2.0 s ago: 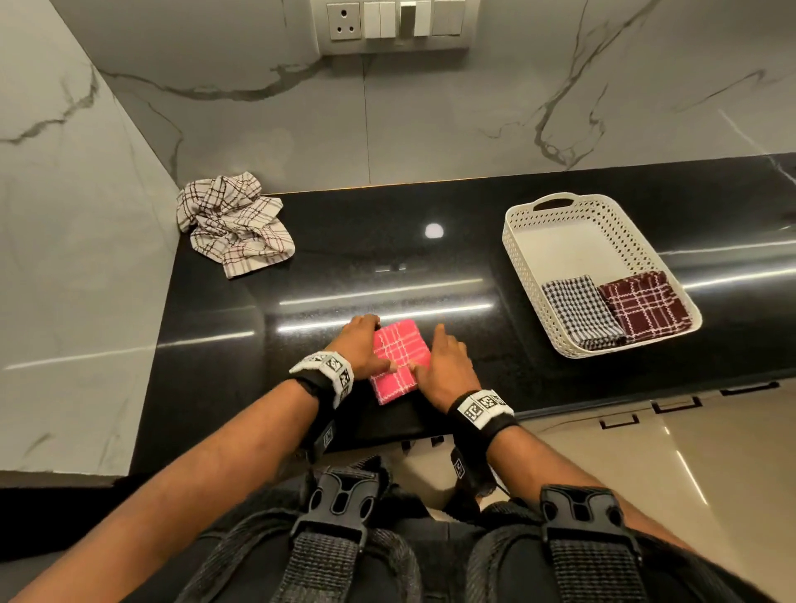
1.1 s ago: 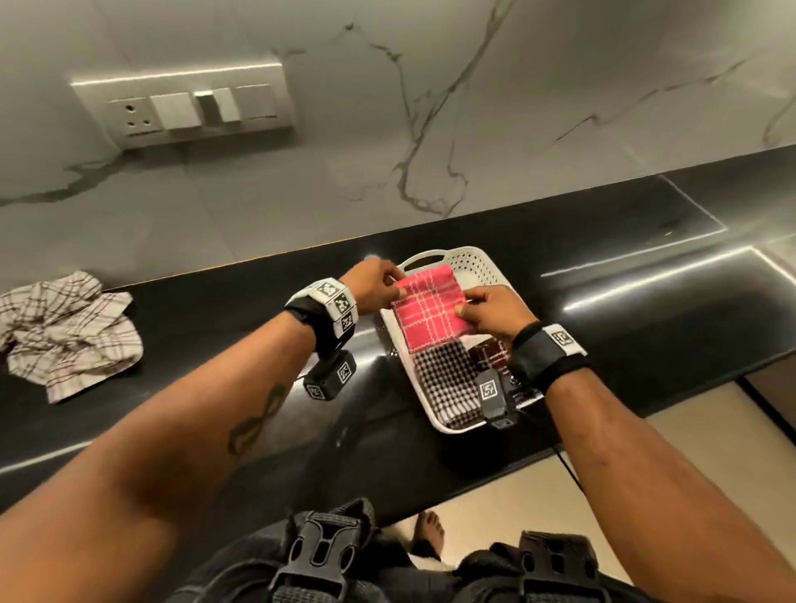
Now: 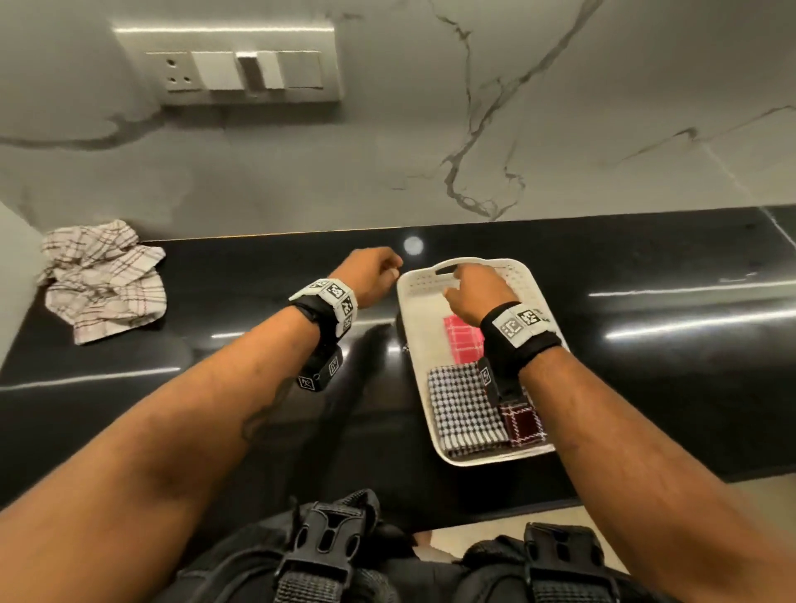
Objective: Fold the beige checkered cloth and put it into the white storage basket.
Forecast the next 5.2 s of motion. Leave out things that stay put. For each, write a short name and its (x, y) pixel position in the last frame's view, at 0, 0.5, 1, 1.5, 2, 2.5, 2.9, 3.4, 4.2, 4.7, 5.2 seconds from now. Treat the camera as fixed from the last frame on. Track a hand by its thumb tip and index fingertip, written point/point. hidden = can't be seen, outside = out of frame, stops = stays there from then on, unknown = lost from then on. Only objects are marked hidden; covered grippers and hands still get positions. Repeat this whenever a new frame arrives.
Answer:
beige checkered cloth: (103, 280) (98, 274) (103, 288) (122, 345) (137, 388) (174, 366) (64, 234) (38, 358) (130, 494) (156, 443) (177, 422)
left hand: (392, 272)/(397, 265) (73, 335)/(82, 312) (97, 344)/(111, 330) (152, 393)/(148, 396) (122, 353)/(156, 333) (69, 289)/(81, 283) outside outside outside outside (45, 381)/(52, 382)
right hand: (450, 288)/(455, 281) (192, 428)/(207, 382) (193, 428)/(203, 377) (163, 366)/(164, 368) (129, 349)/(118, 349) (220, 331)/(221, 331) (184, 100)/(185, 93) (267, 375)/(244, 367) (319, 555)/(305, 557) (297, 353)/(291, 352) (309, 331)/(308, 332)

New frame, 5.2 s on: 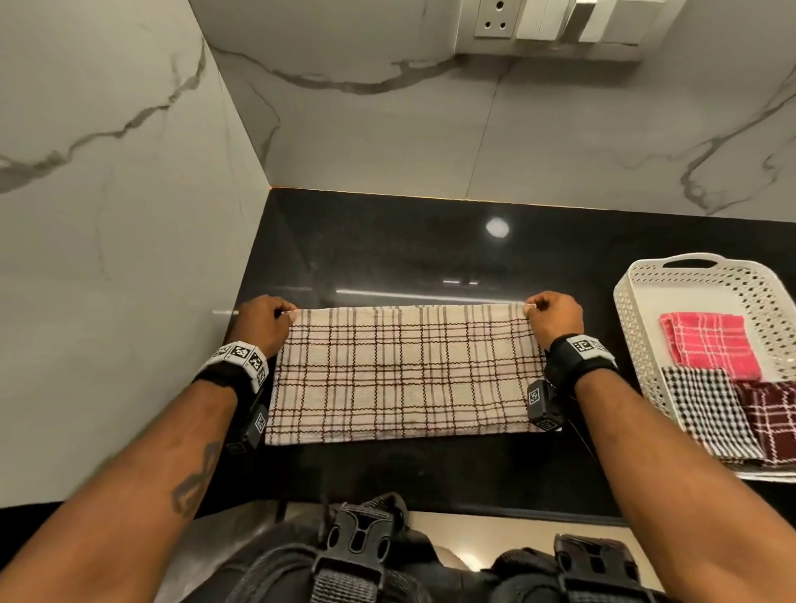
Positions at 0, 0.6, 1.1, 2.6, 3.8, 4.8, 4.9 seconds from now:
beige checkered cloth: (409, 373) (404, 370) (404, 370) (405, 370) (412, 343) (419, 354) (421, 361)
left hand: (292, 313)/(294, 315) (344, 313)/(348, 297) (330, 353)/(314, 311) (319, 414)/(304, 368) (375, 455)/(380, 442) (375, 518)/(367, 471) (366, 520)/(367, 484)
right hand: (529, 307)/(526, 308) (468, 313)/(474, 288) (479, 342)/(512, 310) (512, 423)/(534, 383) (395, 302)/(412, 269) (469, 515)/(477, 456) (480, 528)/(481, 471)

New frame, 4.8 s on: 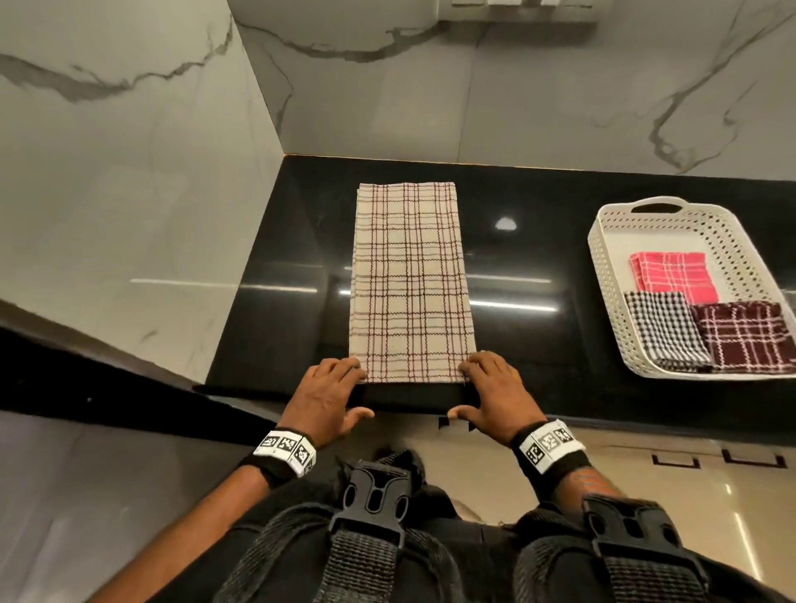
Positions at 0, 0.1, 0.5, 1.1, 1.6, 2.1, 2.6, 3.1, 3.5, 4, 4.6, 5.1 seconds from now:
beige checkered cloth: (409, 281) (412, 287) (421, 325) (416, 338) (416, 313) (415, 312) (415, 312) (415, 312) (418, 322) (423, 370) (418, 356) (418, 352)
left hand: (369, 416)/(363, 379) (361, 420)/(362, 388) (358, 435)/(367, 425) (351, 322)/(353, 311) (367, 259)/(368, 260) (383, 266)/(385, 250) (385, 309)/(379, 272) (383, 333)/(384, 296) (391, 372)/(386, 332) (356, 434)/(379, 389) (361, 341)/(352, 352) (365, 335)/(351, 342)
right hand: (450, 414)/(459, 369) (460, 427)/(462, 382) (490, 435)/(487, 428) (483, 311)/(475, 303) (474, 260)/(464, 258) (447, 260)/(450, 246) (433, 306)/(454, 274) (462, 338)/(472, 303) (443, 373)/(456, 332) (481, 434)/(468, 387) (477, 338)/(479, 350) (478, 333)/(485, 342)

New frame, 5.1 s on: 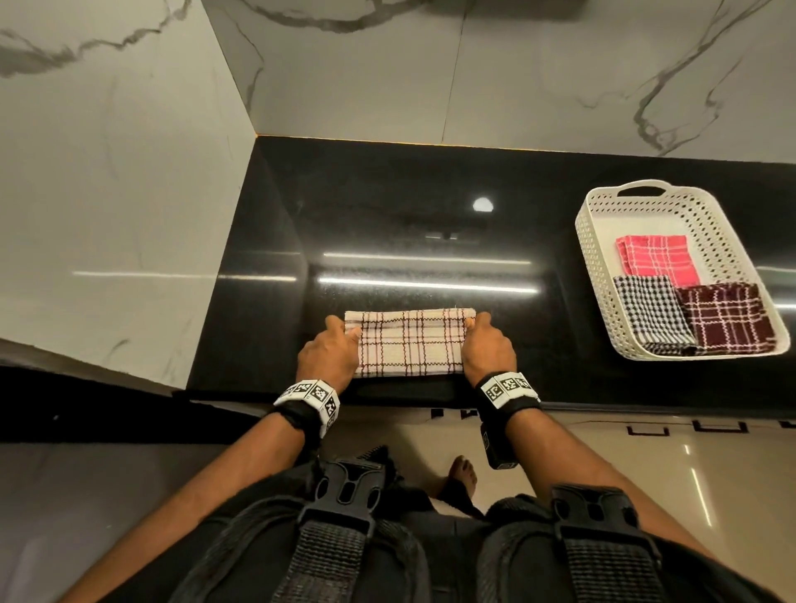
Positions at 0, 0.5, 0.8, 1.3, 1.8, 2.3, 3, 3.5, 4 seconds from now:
beige checkered cloth: (409, 342) (409, 339) (409, 339) (407, 334) (400, 343) (404, 339) (408, 330) (406, 325) (441, 322)
left hand: (355, 327)/(340, 334) (385, 350)/(383, 320) (390, 360)/(369, 319) (411, 369)/(412, 350) (377, 418)/(384, 356) (377, 351)/(374, 344) (382, 316)/(369, 312) (404, 335)/(397, 293) (447, 318)/(442, 294)
right hand: (469, 320)/(476, 329) (422, 346)/(431, 304) (426, 357)/(441, 311) (445, 361)/(449, 327) (419, 423)/(415, 349) (430, 361)/(428, 353) (438, 324)/(450, 321) (406, 343)/(418, 303) (457, 330)/(479, 297)

